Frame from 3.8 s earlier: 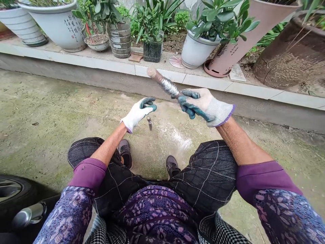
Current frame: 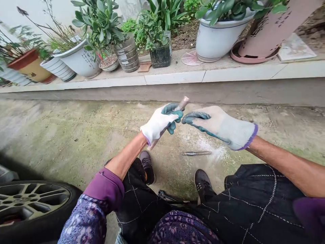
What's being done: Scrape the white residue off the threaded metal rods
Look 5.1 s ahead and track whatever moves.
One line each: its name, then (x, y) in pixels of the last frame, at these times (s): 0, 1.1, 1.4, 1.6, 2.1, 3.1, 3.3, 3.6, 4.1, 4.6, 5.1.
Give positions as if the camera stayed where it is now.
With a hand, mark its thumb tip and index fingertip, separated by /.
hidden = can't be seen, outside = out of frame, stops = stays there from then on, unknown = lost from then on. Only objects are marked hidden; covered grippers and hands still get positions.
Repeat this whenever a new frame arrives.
brown rod with sparse wire winding: (168, 123) (170, 129) (171, 130) (175, 136) (179, 125) (185, 124) (184, 118) (170, 120) (179, 118) (176, 127) (177, 117)
right hand: (185, 121)/(185, 125) (192, 132)/(189, 134) (192, 146)/(191, 147) (201, 130)/(199, 133) (196, 133)/(194, 134) (198, 111)/(206, 114) (201, 114)/(197, 116) (199, 131)/(197, 133) (200, 125)/(196, 128) (204, 129)/(203, 132) (201, 125)/(198, 129)

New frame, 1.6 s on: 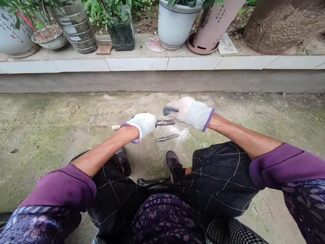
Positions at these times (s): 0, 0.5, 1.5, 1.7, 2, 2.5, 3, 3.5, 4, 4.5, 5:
brown rod with sparse wire winding: (146, 125) (149, 113) (153, 110) (152, 104) (140, 109) (148, 106) (146, 116) (146, 105) (152, 120) (145, 119) (147, 103)
left hand: (151, 125)/(151, 128) (156, 117)/(153, 121) (162, 119)/(165, 117) (161, 115)/(163, 118) (142, 113)/(143, 112) (151, 117)/(152, 115) (142, 117)/(144, 117) (149, 110)/(148, 109) (147, 122)/(151, 121) (141, 122)/(144, 122) (150, 111)/(149, 112)
right hand: (168, 115)/(167, 118) (165, 118)/(163, 120) (164, 96)/(171, 98) (167, 99)/(164, 101) (167, 116)/(166, 118) (167, 110)/(164, 114) (171, 114)/(170, 117) (168, 110)/(166, 114) (172, 108)/(169, 112) (174, 108)/(170, 111) (167, 113)/(163, 115)

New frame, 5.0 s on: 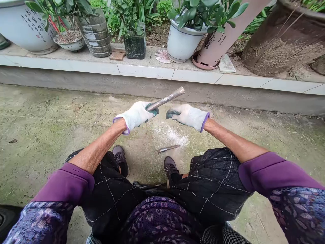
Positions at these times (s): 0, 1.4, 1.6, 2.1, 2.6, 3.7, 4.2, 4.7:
brown rod with sparse wire winding: (154, 106) (144, 107) (142, 113) (156, 115) (149, 117) (153, 126) (148, 124) (148, 106)
left hand: (156, 113)/(154, 115) (144, 110)/(144, 111) (140, 115)/(141, 115) (155, 117)/(155, 119) (142, 119)/(146, 117) (148, 126)/(150, 127) (145, 127)/(146, 129) (148, 114)/(148, 114)
right hand: (171, 117)/(167, 119) (165, 123)/(163, 126) (164, 123)/(163, 125) (170, 113)/(166, 117) (167, 117)/(165, 119) (171, 113)/(168, 115) (172, 113)/(168, 117) (167, 126)/(162, 130)

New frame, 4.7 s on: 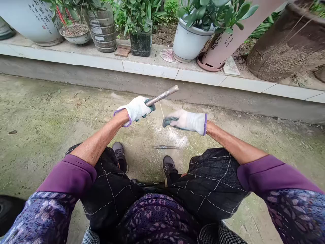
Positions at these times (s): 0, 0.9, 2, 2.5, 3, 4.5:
brown rod with sparse wire winding: (151, 103) (156, 107) (149, 99) (151, 116) hidden (152, 114)
left hand: (151, 111)/(150, 111) (158, 114)/(158, 114) (149, 105)/(149, 104) (147, 118)/(149, 118) unknown
right hand: (169, 123)/(164, 127) (174, 114)/(168, 118) (167, 113)/(163, 118) (175, 104)/(171, 106) (167, 118)/(165, 122) (177, 103)/(172, 105)

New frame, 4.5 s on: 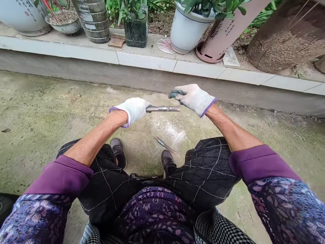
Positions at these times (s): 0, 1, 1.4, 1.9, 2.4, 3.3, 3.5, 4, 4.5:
brown rod with sparse wire winding: (149, 109) (149, 110) (143, 99) (146, 110) (140, 97) (144, 101) (138, 102) (148, 112) (152, 90)
left hand: (146, 113)/(146, 112) (147, 113)/(146, 114) (143, 105)/(144, 104) (144, 115)/(144, 115) (140, 104)/(141, 103) (143, 111)/(146, 107) (137, 106)/(138, 106) (144, 118)/(145, 118) (156, 96)/(158, 98)
right hand: (174, 97)/(169, 99) (173, 98)/(168, 101) (167, 107)/(164, 109) (171, 102)/(167, 105) (169, 110)/(165, 113) (168, 106)/(164, 108) (168, 109)/(164, 110) (169, 104)/(165, 106) (169, 99)/(163, 101)

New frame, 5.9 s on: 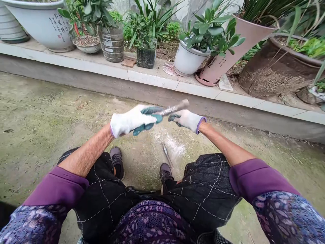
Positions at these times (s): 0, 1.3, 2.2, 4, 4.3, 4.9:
brown rod with sparse wire winding: (157, 115) (146, 112) (146, 114) (146, 115) (145, 117) (150, 117)
left hand: (159, 121)/(159, 118) (150, 118)/(150, 113) (150, 119)/(151, 112) (149, 121)/(148, 118) (143, 120)/(141, 119) (151, 121)/(149, 120)
right hand: (172, 120)/(169, 122) (166, 121)/(162, 124) (162, 123)/(160, 124) (159, 125)/(158, 127) (157, 124)/(154, 127) (162, 127)/(159, 130)

